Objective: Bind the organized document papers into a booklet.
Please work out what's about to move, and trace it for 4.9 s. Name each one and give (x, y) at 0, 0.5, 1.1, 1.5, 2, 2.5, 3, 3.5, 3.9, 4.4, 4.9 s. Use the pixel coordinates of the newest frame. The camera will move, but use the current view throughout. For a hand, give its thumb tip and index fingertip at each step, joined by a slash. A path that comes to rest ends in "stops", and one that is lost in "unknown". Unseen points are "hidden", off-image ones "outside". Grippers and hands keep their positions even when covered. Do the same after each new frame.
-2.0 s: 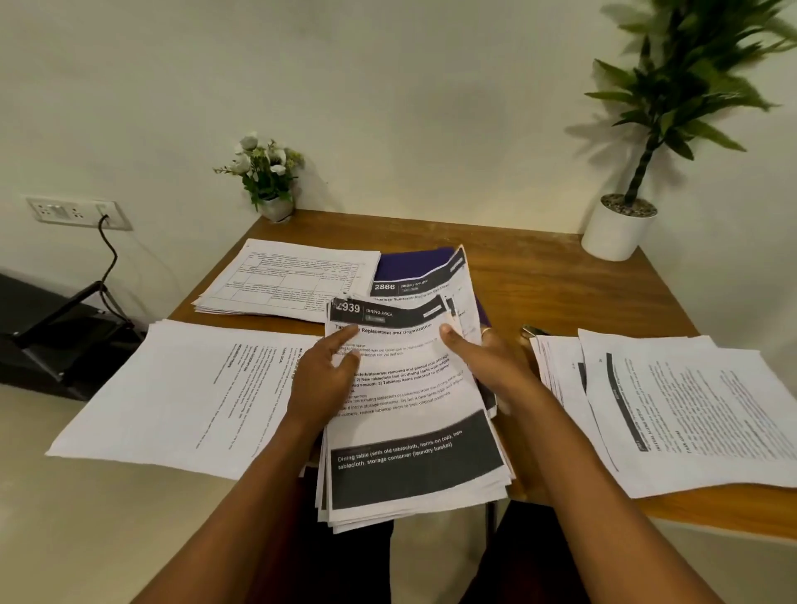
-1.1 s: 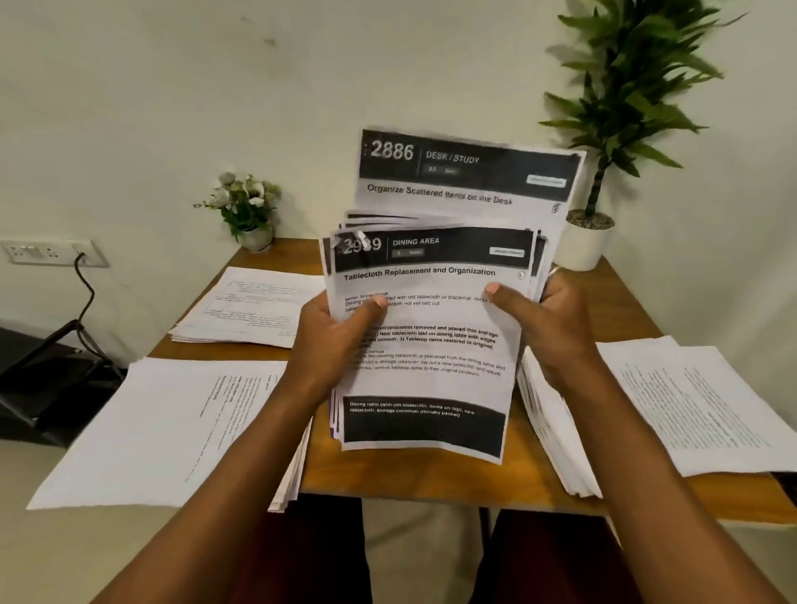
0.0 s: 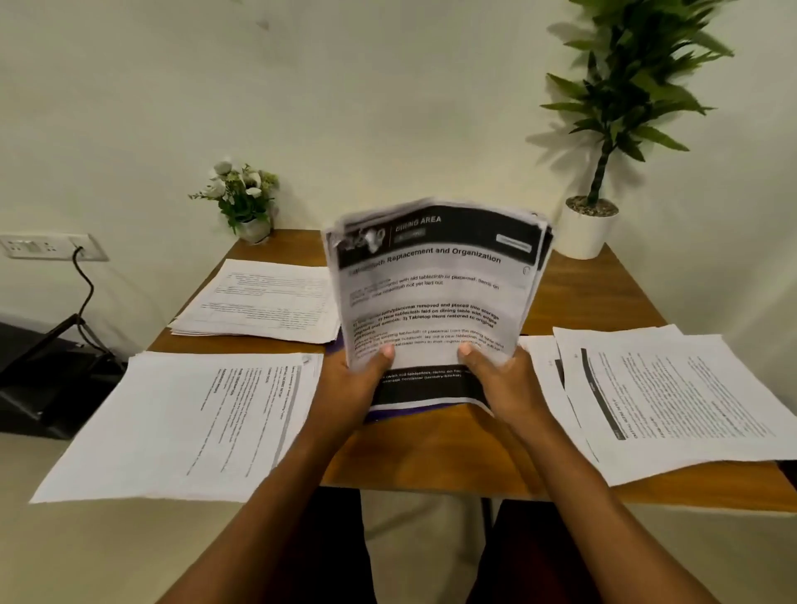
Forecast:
paper stack with black header and footer bands: (433, 311) (387, 272) (422, 294) (424, 325) (427, 326) (410, 296) (463, 293) (446, 281) (434, 305) (421, 302) (429, 302)
left hand: (389, 345)/(381, 344) (399, 344)/(388, 327) (337, 274)/(336, 260) (352, 329)/(350, 320) (359, 357)/(354, 368) (345, 338)/(344, 331) (340, 325)/(343, 306) (405, 294)/(403, 280) (391, 315)/(389, 314) (380, 356)/(378, 356) (383, 361)/(378, 358)
right hand: (463, 342)/(475, 332) (443, 336)/(453, 317) (497, 300)/(507, 290) (490, 337)/(503, 327) (488, 358)/(502, 351) (516, 330)/(515, 317) (493, 311)/(497, 289) (476, 273)/(478, 270) (469, 315)/(475, 315) (457, 362)/(468, 354) (459, 362)/(470, 354)

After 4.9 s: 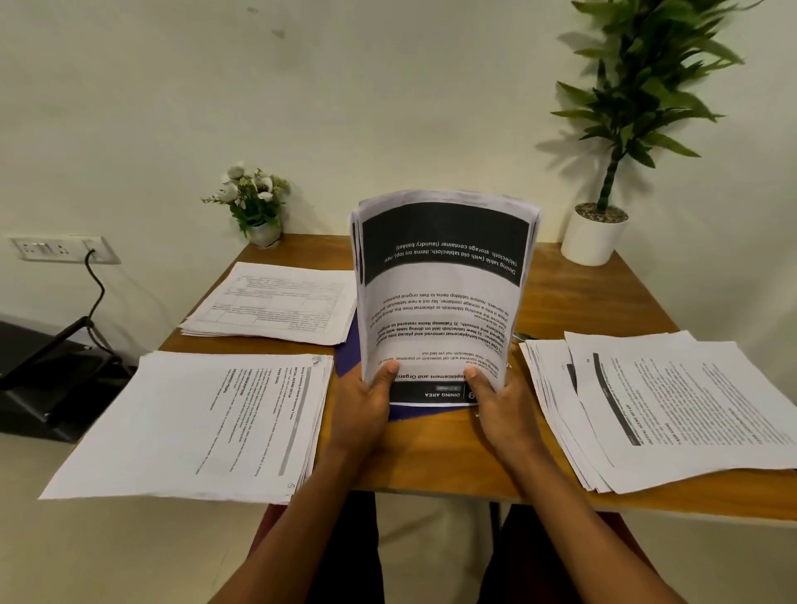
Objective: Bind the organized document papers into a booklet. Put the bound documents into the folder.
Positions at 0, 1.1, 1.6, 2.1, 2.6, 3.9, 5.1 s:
paper stack with black header and footer bands: (441, 303) (445, 314) (430, 298) (425, 287) (436, 312) (464, 292) (446, 302)
left hand: (394, 361)/(389, 358) (398, 319)/(400, 319) (384, 330)/(387, 327) (406, 338)/(395, 317) (357, 282)/(348, 270) (398, 363)/(392, 346) (394, 327)/(397, 325)
right hand: (471, 364)/(482, 356) (489, 324)/(492, 317) (490, 337)/(493, 332) (481, 335)/(485, 318) (510, 313)/(517, 300) (489, 316)/(497, 289) (488, 329)/(487, 327)

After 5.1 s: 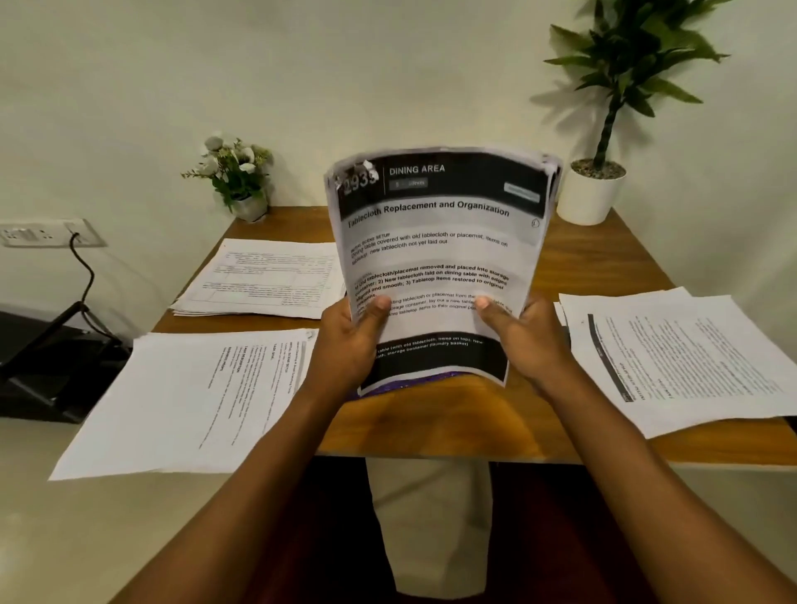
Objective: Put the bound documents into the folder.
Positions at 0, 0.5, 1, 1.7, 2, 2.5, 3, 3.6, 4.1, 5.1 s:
paper stack with black header and footer bands: (436, 271) (427, 357) (431, 382) (429, 381) (429, 380) (433, 381) (432, 378) (432, 378) stops
small silver and blue stapler: hidden (518, 302) (501, 277) (482, 248) (443, 295) (445, 299) (431, 248) (427, 277) (419, 275) (410, 295)
left hand: (384, 299)/(387, 297) (375, 306)/(377, 304) (382, 334)/(387, 343) (383, 332)/(387, 341) (383, 331)/(387, 341) (382, 333)/(388, 341) (382, 332)/(386, 341) (381, 331)/(386, 343) (383, 331)/(386, 342) (383, 333)/(383, 353)
right hand: (479, 297)/(478, 295) (461, 365)/(452, 346) (506, 299)/(528, 304) (499, 228)/(494, 218) (452, 282)/(445, 272) (445, 286)/(424, 297) (430, 260)/(427, 247) (428, 269)/(413, 282) (413, 281)/(420, 280) (403, 295)/(408, 299)

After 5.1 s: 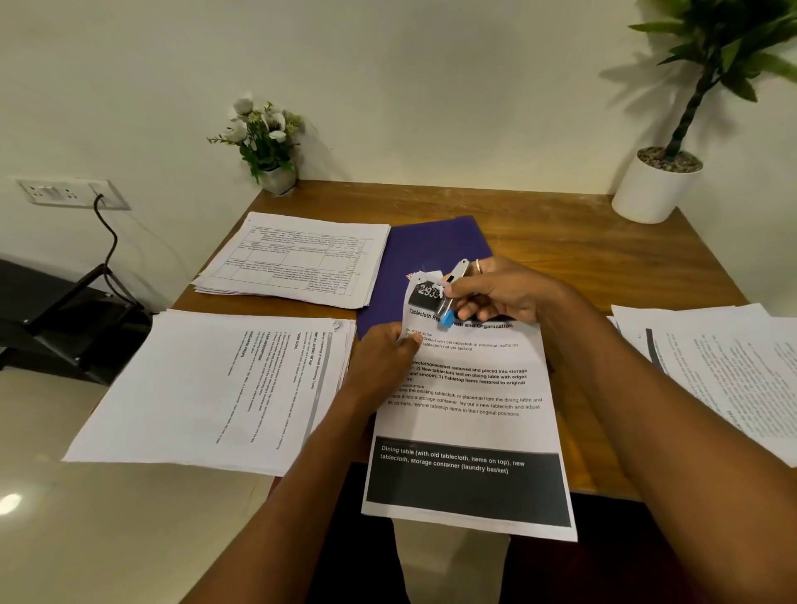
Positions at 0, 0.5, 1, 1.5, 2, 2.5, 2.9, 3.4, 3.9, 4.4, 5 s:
paper stack with black header and footer bands: (471, 392) (471, 390) (469, 392) (468, 401) (471, 407) (473, 410) (474, 408) (473, 403) (460, 357) (493, 302) (483, 275)
small silver and blue stapler: (452, 293) (446, 281) (441, 283) (441, 283) (442, 288) (446, 284) (444, 282) (499, 297) (575, 308) (612, 272) (520, 315)
left hand: (418, 331)/(415, 352) (417, 331)/(418, 350) (418, 332)/(420, 342) (436, 308)/(431, 322) (432, 319)/(425, 334) (428, 323)/(423, 333) (427, 323)/(424, 332) (419, 319)/(421, 315) (411, 279)/(412, 272) (440, 317)/(450, 300) (440, 286)/(440, 281)
right hand: (444, 292)/(448, 295) (436, 272)/(436, 276) (431, 269)/(438, 269) (426, 275)/(433, 274) (429, 316)/(426, 293) (432, 300)/(431, 283) (432, 295)/(431, 278) (483, 298)/(481, 292) (518, 309)/(551, 302) (573, 272)/(594, 266) (493, 319)/(498, 311)

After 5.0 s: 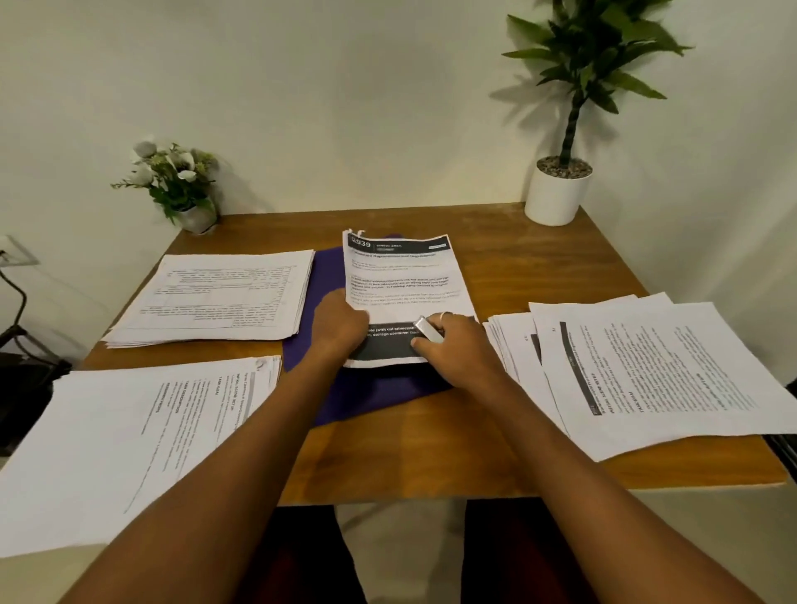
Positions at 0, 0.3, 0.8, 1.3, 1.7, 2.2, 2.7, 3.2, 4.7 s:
small silver and blue stapler: (430, 331) (424, 323) (364, 388) (369, 403) (369, 403) hidden hidden hidden hidden
white paper stack with thin gray header stripe: (131, 448) (131, 448) (117, 460) (123, 454) (109, 460) (307, 377) (365, 345) (365, 331) (374, 380)
left hand: (363, 309)/(363, 304) (373, 322)/(368, 300) (285, 406)/(277, 376) (227, 519)/(226, 434) (133, 429)/(157, 432) (233, 350)/(162, 293) (313, 347)/(306, 331) (321, 392)/(316, 382) (281, 387)/(282, 372)
right hand: (413, 336)/(419, 328) (413, 330)/(414, 309) (363, 382)/(365, 355) (270, 475)/(239, 449) (186, 526)/(242, 403) (377, 337)/(386, 328) (420, 349)/(434, 336) (423, 374)/(434, 364) (454, 387)/(475, 362)

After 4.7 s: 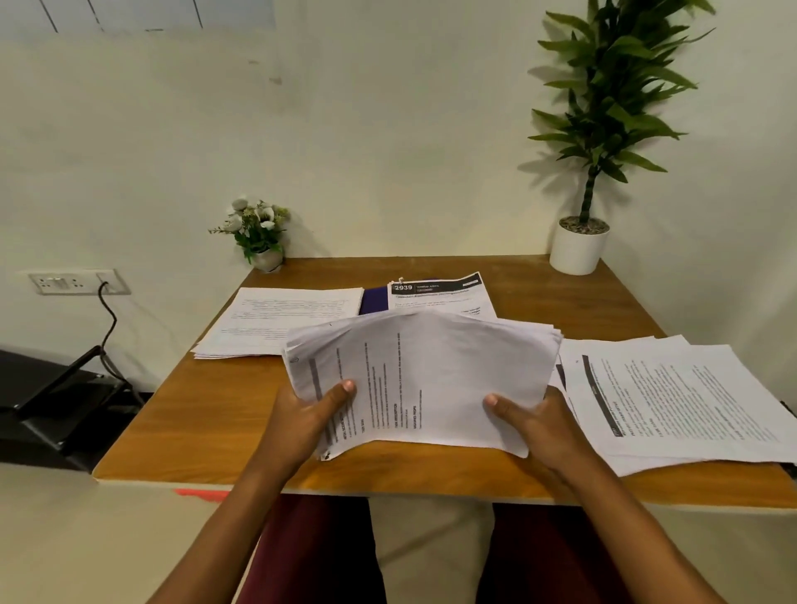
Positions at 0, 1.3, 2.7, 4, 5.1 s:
white paper stack with thin gray header stripe: (423, 380) (435, 331) (430, 347) (411, 358) (411, 372)
left hand: (348, 383)/(349, 372) (372, 388)/(366, 370) (382, 373)/(383, 373) (324, 337)/(324, 327) (333, 387)/(334, 377)
right hand: (488, 391)/(505, 374) (463, 360)/(474, 336) (472, 373)/(469, 370) (485, 364)/(491, 351) (482, 395)/(483, 386)

